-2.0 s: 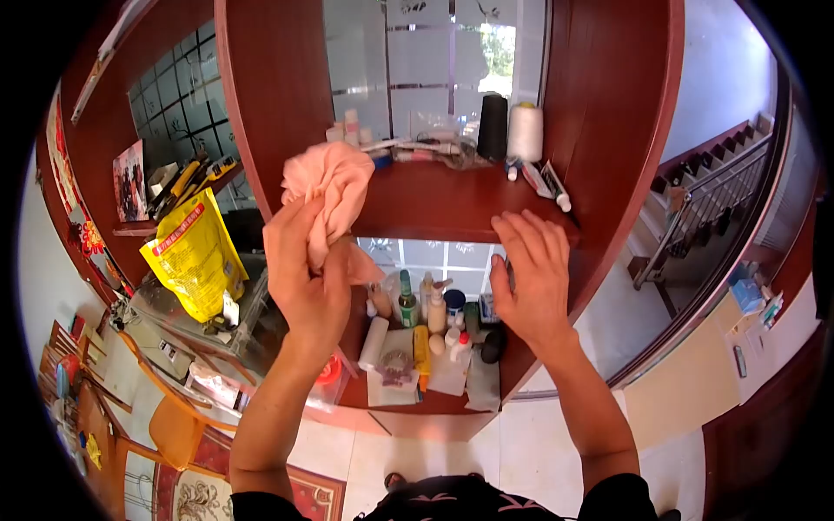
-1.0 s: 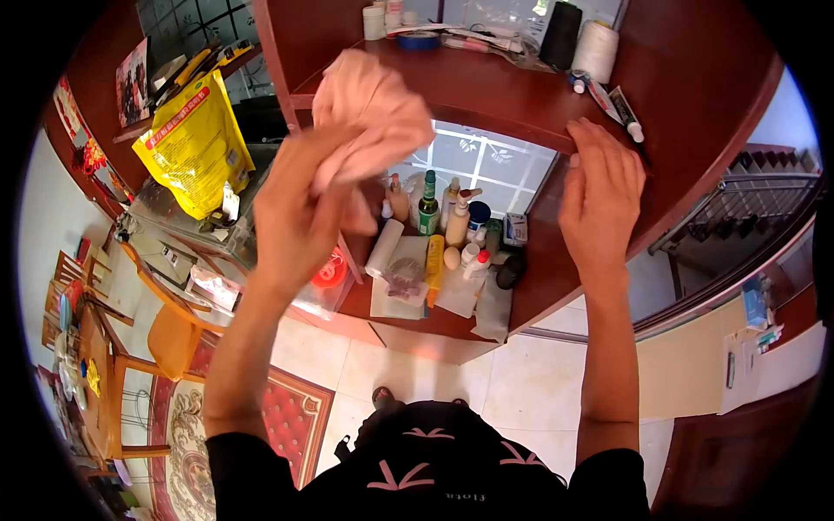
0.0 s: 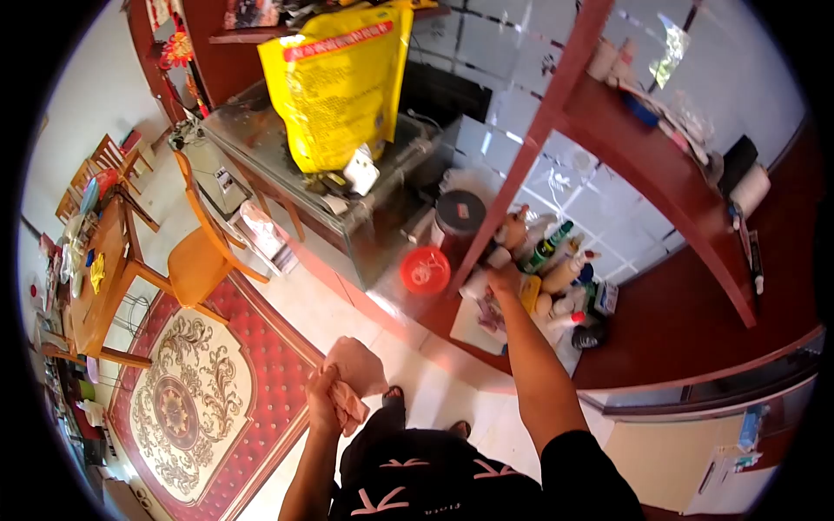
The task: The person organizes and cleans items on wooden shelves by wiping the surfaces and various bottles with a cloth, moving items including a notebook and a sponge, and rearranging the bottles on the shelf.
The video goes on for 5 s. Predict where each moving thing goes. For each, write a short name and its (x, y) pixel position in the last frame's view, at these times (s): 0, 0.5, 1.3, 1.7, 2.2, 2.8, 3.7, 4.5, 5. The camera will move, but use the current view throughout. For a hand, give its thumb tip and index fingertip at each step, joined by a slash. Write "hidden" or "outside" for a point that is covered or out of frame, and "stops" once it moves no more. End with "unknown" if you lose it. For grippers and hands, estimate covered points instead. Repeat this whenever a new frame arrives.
pink cloth: (352, 379) (388, 372) (383, 345) (386, 340) (381, 352) (337, 310) (429, 342) (485, 365) (439, 376)
white cylindrical stack of cups: (483, 274) (530, 278) (388, 266) stops
bunch of small black and white items: (349, 178) (349, 178) (349, 178) (349, 178) (349, 178) (352, 171) (416, 243) (614, 96) (623, 102)
left hand: (332, 368)/(341, 369) (371, 344)/(385, 353) (381, 316)/(375, 291) (386, 312)/(378, 288) (378, 331)/(373, 312) (312, 279)/(321, 271) (403, 294)/(418, 296) (467, 321)/(481, 323) (419, 339)/(435, 343)
right hand: (484, 261)/(498, 265) (532, 284)/(545, 277) (387, 279)/(402, 257) (390, 252)/(403, 227) (311, 199)/(324, 159) (338, 166)/(346, 155) (460, 205)/(437, 198) (633, 84)/(630, 65) unknown

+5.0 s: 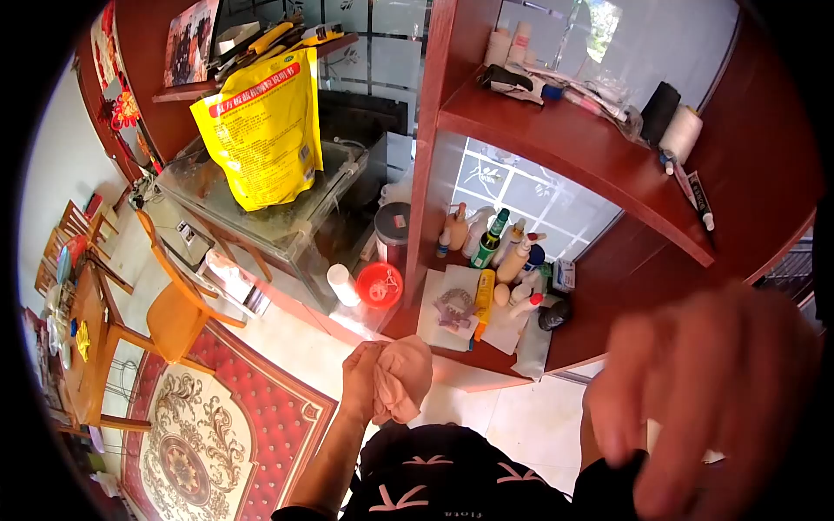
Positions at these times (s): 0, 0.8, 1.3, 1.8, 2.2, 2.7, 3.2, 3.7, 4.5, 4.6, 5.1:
pink cloth: (401, 378) (411, 381) (406, 385) (403, 390) (416, 386) (422, 371) (437, 376) (444, 371) (421, 416) (399, 426) (363, 442)
purple mesh pouch with bracelet: (453, 309) (453, 309) (453, 309) (453, 308) (455, 297) (499, 262) (580, 97) hidden hidden hidden hidden
green and white sponge pad: (453, 310) (453, 310) (453, 310) (453, 310) (450, 321) (445, 346) (460, 348) (466, 348) (446, 379) (427, 390) (353, 407)
left hand: (375, 346)/(391, 347) (388, 350)/(402, 352) (384, 353)/(398, 356) (380, 359)/(392, 361) (395, 352)/(406, 354) (416, 343)/(424, 337) (438, 348)/(440, 340) (447, 345)/(447, 346) (426, 391)/(429, 371) (412, 402)/(413, 382) (354, 428)/(350, 421)
right hand: (669, 507)/outside (712, 461)/(700, 480) (558, 362)/(531, 371) (452, 327)/(455, 316) (469, 309)/(475, 303) (520, 297)/(525, 280) (602, 119)/(607, 104) (595, 164)/(604, 134) (458, 379)/(461, 365) (440, 389)/(443, 378) (371, 419)/(373, 408)

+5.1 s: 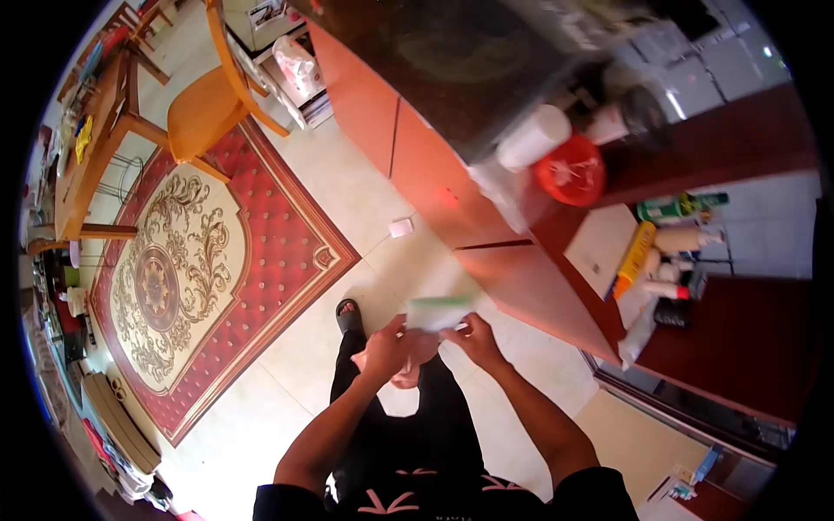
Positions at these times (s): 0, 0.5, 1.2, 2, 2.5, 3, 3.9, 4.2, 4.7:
pink cloth: (414, 357) (360, 303) (367, 294) (370, 365) (497, 377) (561, 335) (730, 400) (718, 409) (702, 396)
green and white sponge pad: (438, 315) (345, 266) (347, 259) (409, 280) (604, 304) (704, 265) stops
pinkish printed card: (401, 227) (401, 227) (399, 233) hidden hidden (678, 327) hidden hidden hidden
left hand: (412, 334)/(408, 320) (346, 285)/(349, 284) (354, 281)/(356, 281) (376, 324)/(393, 310) (526, 335)/(521, 340) (575, 289)/(573, 296) (763, 350)/(750, 353) (756, 351)/(741, 361) (738, 328)/(728, 346)
right hand: (443, 332)/(449, 316) (396, 267)/(397, 262) (403, 239)/(398, 234) (418, 293)/(442, 265) (610, 313)/(620, 304) (668, 340)/(682, 344) unknown

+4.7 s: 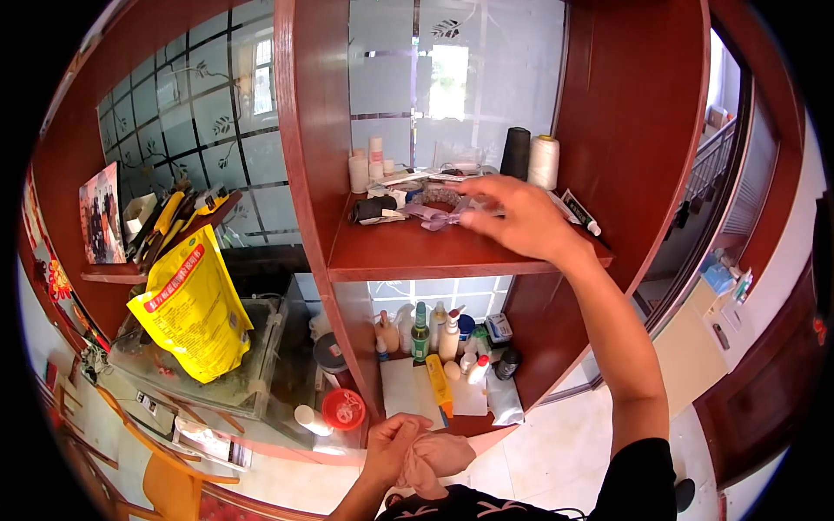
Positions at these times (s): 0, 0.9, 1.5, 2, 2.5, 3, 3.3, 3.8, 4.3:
pink cloth: (434, 461) (422, 460) (427, 459) (394, 450) (383, 458) (417, 399) (411, 400) (409, 409) (286, 427)
purple mesh pouch with bracelet: (438, 208) (424, 165) hidden hidden (435, 178) stops
pinkish printed card: (504, 210) (488, 205) stops
yellow spray bottle with orange cap: (439, 384) (439, 384) (439, 384) (439, 384) (438, 378) (412, 385) (446, 410) (433, 405) (259, 426)
left hand: (411, 420)/(425, 427) (398, 424)/(410, 429) (403, 426)/(413, 432) (361, 424)/(377, 423) (341, 438)/(364, 431) (444, 424)/(435, 400) (431, 403)/(426, 388) (432, 425)/(411, 393) (275, 452)/(261, 416)
right hand: (476, 207)/(470, 192) (452, 161)/(448, 154) (395, 198)/(397, 170) (453, 375)/(453, 375) (437, 401)/(448, 389) (437, 415)/(435, 393) (453, 421)/(448, 399) (438, 410)/(431, 394) (308, 405)/(293, 367)

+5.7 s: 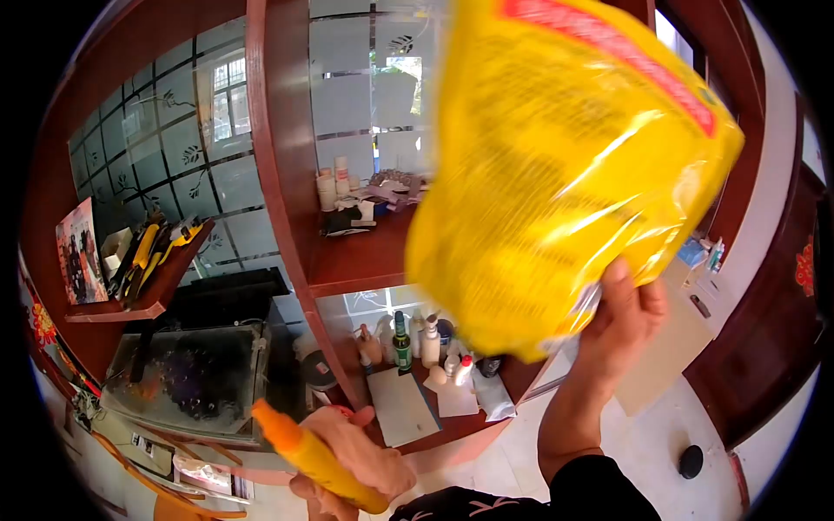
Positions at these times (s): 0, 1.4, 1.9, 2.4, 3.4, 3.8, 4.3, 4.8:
pink cloth: (361, 455) (379, 431) (399, 460) (393, 455) (404, 456) (409, 461) (405, 466) (385, 467)
yellow spray bottle with orange cap: (321, 461) (407, 400) (383, 419) (463, 377) stops
large yellow plastic pouch: (567, 176) (513, 177) stops
left hand: (331, 446)/(342, 419) (372, 431)/(366, 409) (376, 422)/(394, 408) (372, 437)/(391, 435) (393, 439)/(405, 439) (392, 444)/(404, 443) (390, 451)/(403, 454) (378, 455)/(370, 445)
right hand: (613, 263)/(617, 241) (411, 373)/(400, 383) (381, 421)/(380, 400) (462, 375)/(470, 359) (465, 384)/(476, 366) (458, 387)/(469, 370) (459, 382)/(478, 366) (447, 417)/(454, 401)

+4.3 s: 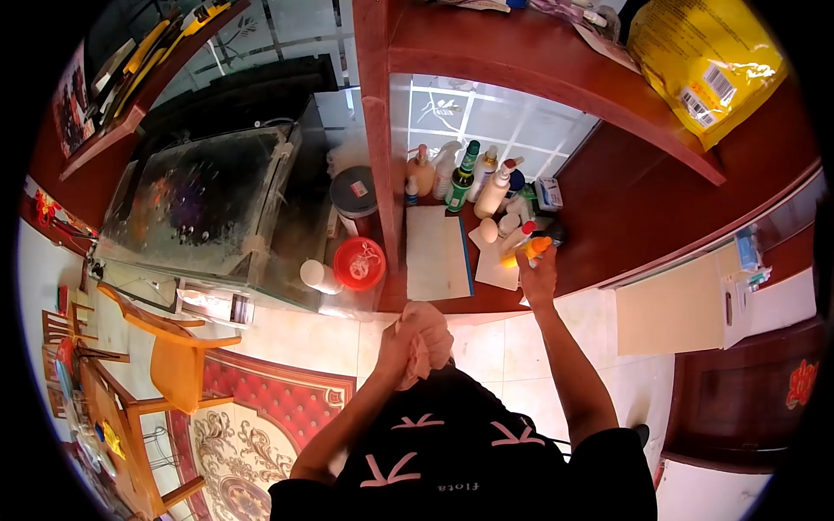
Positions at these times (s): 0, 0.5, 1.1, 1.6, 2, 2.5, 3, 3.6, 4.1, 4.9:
pink cloth: (425, 339) (402, 335) (374, 343) (365, 321) (367, 332) (369, 334) (379, 341) (386, 344) (385, 321) (374, 367)
green and white sponge pad: (435, 253) (435, 253) (435, 253) (435, 253) (435, 253) (435, 253) (435, 253) (425, 249) (404, 296) (199, 229)
egg: (489, 231) (489, 231) (483, 221) (432, 270) (351, 255) (356, 255) (360, 257) (360, 257) (360, 257) hidden
left hand: (414, 316)/(427, 322) (398, 319)/(392, 300) (383, 307)/(367, 298) (380, 285)/(365, 278) (383, 306)/(359, 284) (383, 309)/(358, 281) (357, 323)/(369, 326) (364, 327)/(375, 322) (365, 296)/(379, 294) (356, 339)/(370, 337)
right hand: (515, 253)/(540, 242) (484, 286)/(497, 270) (475, 236)/(478, 214) (427, 280)/(428, 251) (349, 265)/(347, 247) (350, 280)/(348, 266) (455, 255)/(469, 246) (440, 259)/(447, 247) (456, 322)/(445, 292) (251, 310)/(237, 295)

